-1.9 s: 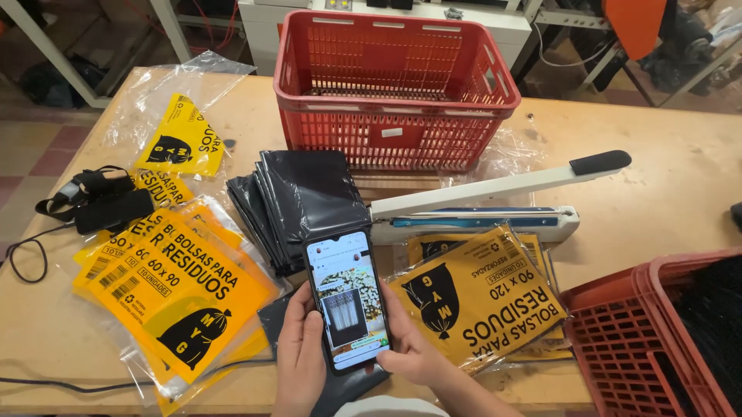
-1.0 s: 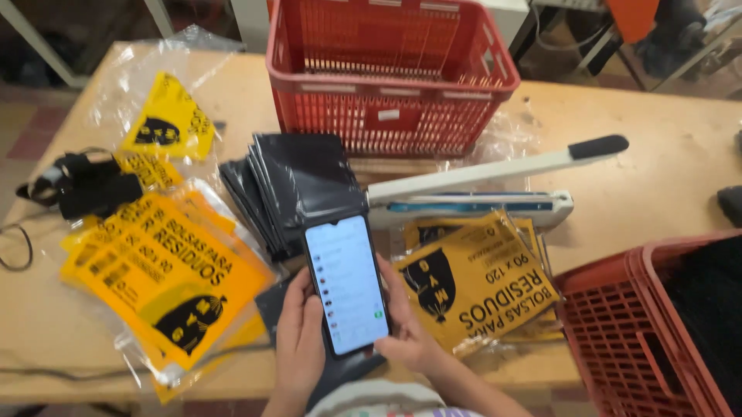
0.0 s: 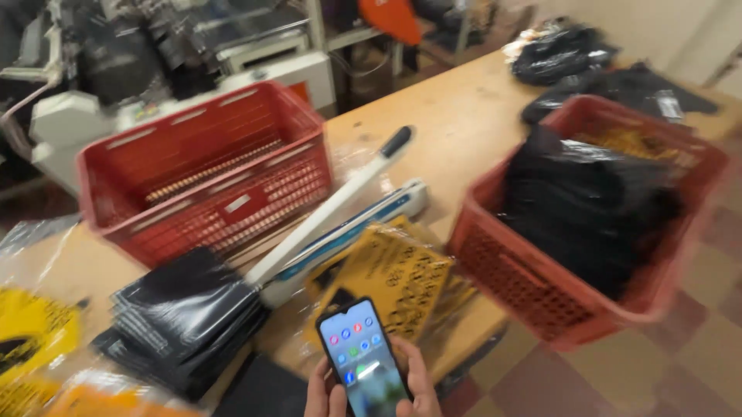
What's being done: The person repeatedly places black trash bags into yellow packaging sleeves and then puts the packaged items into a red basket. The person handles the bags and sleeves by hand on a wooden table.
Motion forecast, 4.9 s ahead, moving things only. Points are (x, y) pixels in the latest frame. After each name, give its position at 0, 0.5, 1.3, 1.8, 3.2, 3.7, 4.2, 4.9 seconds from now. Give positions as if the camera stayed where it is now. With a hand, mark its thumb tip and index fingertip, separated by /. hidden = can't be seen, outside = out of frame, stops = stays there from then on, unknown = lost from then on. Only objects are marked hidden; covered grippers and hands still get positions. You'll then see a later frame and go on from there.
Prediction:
black smartphone: (364, 361) (459, 385) outside outside outside stops
folded black trash bags: (264, 392) (264, 392) (264, 392) (268, 406) (266, 398) outside outside outside
yellow 60x90 packaging sleeve: (110, 403) (110, 403) (110, 403) (110, 403) outside outside outside outside
left hand: (340, 385)/(336, 354) (504, 404)/(464, 375) outside outside outside outside outside outside
right hand: (404, 400)/(391, 339) (480, 381)/(474, 373) (400, 350)/(391, 317) (321, 403)/(331, 349) (312, 367)/(300, 354) (294, 385)/(289, 375) outside/(255, 406) (210, 399)/(224, 403)

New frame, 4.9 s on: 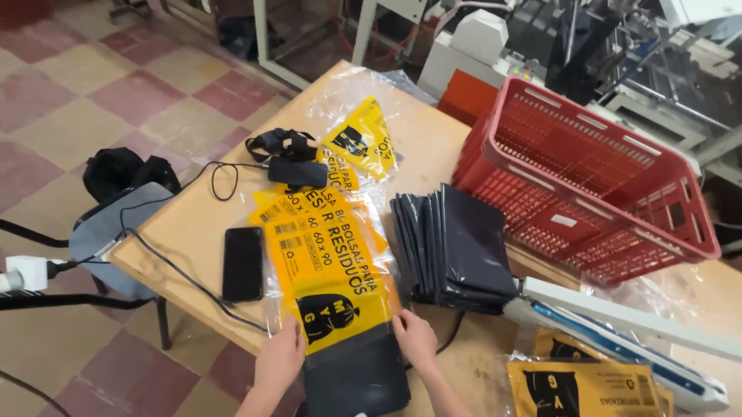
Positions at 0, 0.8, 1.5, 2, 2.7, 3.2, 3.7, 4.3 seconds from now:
folded black trash bags: (354, 361) (350, 333) hidden hidden hidden hidden hidden hidden
yellow 60x90 packaging sleeve: (327, 278) (323, 289) (610, 172) (560, 188) stops
folded black trash bags: (475, 246) (475, 246) (475, 246) (473, 242) (412, 360) (426, 379) (422, 385) (389, 389)
yellow 60x90 packaging sleeve: hidden (348, 267) (348, 267) (348, 267) (348, 267) (348, 267) (336, 270) (333, 263)
left hand: (307, 337)/(301, 336) (348, 318)/(350, 298) (654, 191)/(667, 183) (374, 345)/(366, 342) (400, 304)/(387, 295) (418, 318)/(418, 319) (344, 305)/(350, 283) (337, 316)/(338, 310)
right hand: (396, 317)/(397, 329) (498, 360)/(472, 362) outside (431, 277)/(446, 272) outside (463, 372)/(458, 362) (467, 397)/(462, 379) (437, 402)/(429, 387)

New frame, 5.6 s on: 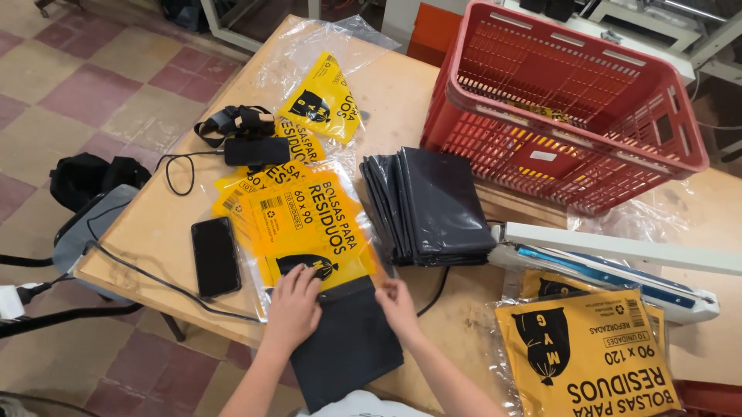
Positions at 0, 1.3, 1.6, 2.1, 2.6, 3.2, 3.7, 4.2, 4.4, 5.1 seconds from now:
folded black trash bags: (342, 338) (331, 340) (400, 266) (576, 77) hidden hidden hidden hidden hidden hidden
yellow 60x90 packaging sleeve: (307, 235) (331, 297) (343, 312) (508, 53) (497, 95) stops
folded black trash bags: (446, 203) (446, 203) (446, 203) (446, 203) (446, 203) (438, 199) (425, 319) (417, 340) (397, 328) (377, 331)
left hand: (318, 300)/(320, 283) (280, 359)/(266, 332) (302, 344)/(314, 295) (573, 15)/(582, 16) (451, 212)/(434, 202) (415, 243)/(414, 241) (340, 307)/(342, 288) (324, 277)/(319, 273) (327, 272)/(323, 268) (334, 265)/(326, 268)
right hand: (378, 291)/(384, 281) (386, 331)/(384, 350) (427, 329)/(409, 347) (590, 342)/(568, 353) (513, 330)/(514, 343) (444, 278)/(422, 285) (454, 327)/(448, 331) (447, 360)/(441, 342) (434, 353)/(433, 337) (407, 325)/(403, 308)

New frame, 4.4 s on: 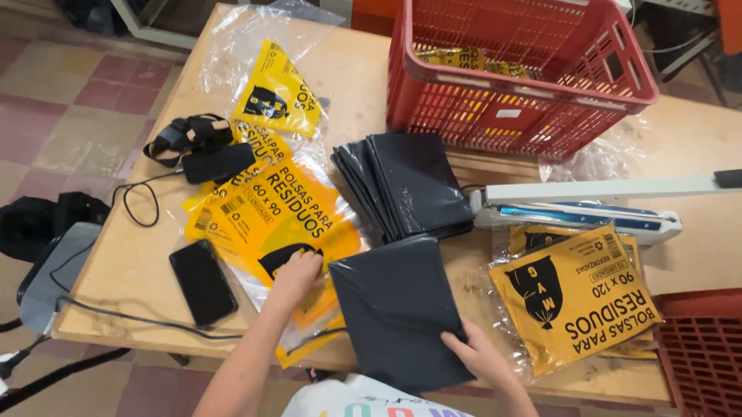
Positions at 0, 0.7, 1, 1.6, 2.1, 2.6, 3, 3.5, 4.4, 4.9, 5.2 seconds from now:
folded black trash bags: (400, 315) (382, 322) (339, 335) (335, 319) (338, 327) (353, 299) (459, 205) (486, 31) hidden hidden hidden
yellow 60x90 packaging sleeve: (282, 232) (287, 236) (289, 232) (299, 235) (322, 279) (369, 261) (454, 179) (474, 26) (449, 59) stops
folded black trash bags: (420, 184) (420, 184) (420, 184) (420, 184) (420, 184) (420, 184) (420, 184) (420, 184) (418, 183) (409, 282) (405, 288)
left hand: (320, 277)/(315, 275) (326, 270)/(319, 275) (331, 270)/(326, 254) (268, 312)/(264, 318) (275, 342)/(270, 346) (374, 337)/(326, 258) (445, 152)/(456, 140) (496, 57)/(498, 53) (412, 227)/(410, 224) (355, 287)/(354, 283) (331, 260)/(322, 235)
right hand: (442, 333)/(437, 317) (411, 314)/(403, 297) (360, 307)/(352, 286) (364, 257)/(367, 271) (381, 295)/(388, 309) (402, 231)/(399, 261) (588, 255)/(553, 243) (496, 256)/(492, 260) (438, 251)/(416, 263) (462, 282)/(453, 297) (433, 284)/(430, 287)

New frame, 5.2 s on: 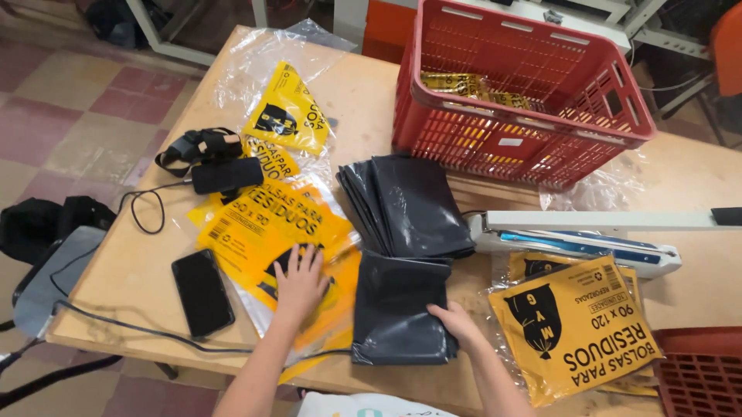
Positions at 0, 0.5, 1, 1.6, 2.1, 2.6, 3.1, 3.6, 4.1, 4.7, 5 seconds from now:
folded black trash bags: (402, 309) (407, 331) (367, 337) (337, 333) (361, 367) (422, 245) (519, 53) hidden hidden hidden hidden
yellow 60x90 packaging sleeve: (281, 243) (284, 246) (283, 246) (282, 248) (330, 307) (324, 292) (503, 36) (473, 89) stops
folded black trash bags: (420, 205) (420, 205) (420, 205) (420, 205) (420, 205) (420, 205) (420, 205) (427, 211) (413, 225) (397, 309) (421, 327)
yellow 60x90 packaging sleeve: hidden hidden hidden hidden (307, 263) (307, 263) (307, 263) (307, 263) (307, 263) (307, 263) (291, 270)
left hand: (329, 277)/(322, 252) (319, 286)/(316, 294) (317, 278)/(313, 280) (284, 315)/(279, 300) (324, 403)/(320, 392) (283, 317)/(294, 267) (524, 2)/(534, 1) (440, 182)/(426, 186) (340, 247)/(329, 245) (377, 284)/(374, 280) (317, 312)/(312, 305)
right hand: (430, 306)/(427, 309) (437, 326)/(431, 309) (398, 330)/(392, 312) (357, 256)/(355, 270) (400, 336)/(406, 346) (397, 294)/(382, 312) (548, 303)/(521, 304) (409, 266)/(417, 259) (408, 287)/(399, 280) (424, 307)/(426, 287) (445, 323)/(440, 307)

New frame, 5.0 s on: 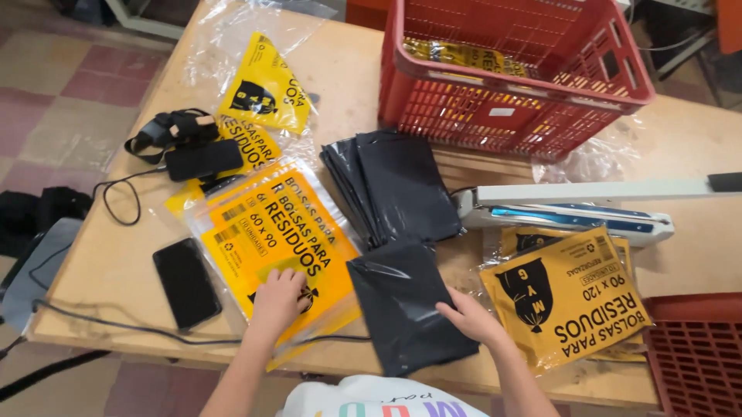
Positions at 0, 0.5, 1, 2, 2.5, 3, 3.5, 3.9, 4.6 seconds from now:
folded black trash bags: (410, 307) (403, 307) (388, 311) (350, 319) (373, 314) (361, 317) (348, 317) (363, 318) (369, 324)
yellow 60x90 packaging sleeve: (275, 255) (274, 251) (287, 253) (268, 232) (272, 230) (273, 227) (263, 223) (265, 229) (263, 233)
left hand: (305, 295)/(299, 289) (311, 294)/(308, 292) (259, 210)/(260, 223) (303, 251)/(302, 263) (306, 271)/(299, 266) (306, 257)/(304, 263) (302, 257)/(304, 259) (304, 257)/(305, 263) (303, 269)/(296, 272)
right hand: (435, 303)/(430, 286) (434, 311)/(430, 286) (418, 313)/(408, 297) (378, 317)/(374, 296) (404, 314)/(396, 300) (391, 314)/(385, 296) (377, 312)/(368, 293) (397, 314)/(388, 296) (400, 321)/(390, 302)

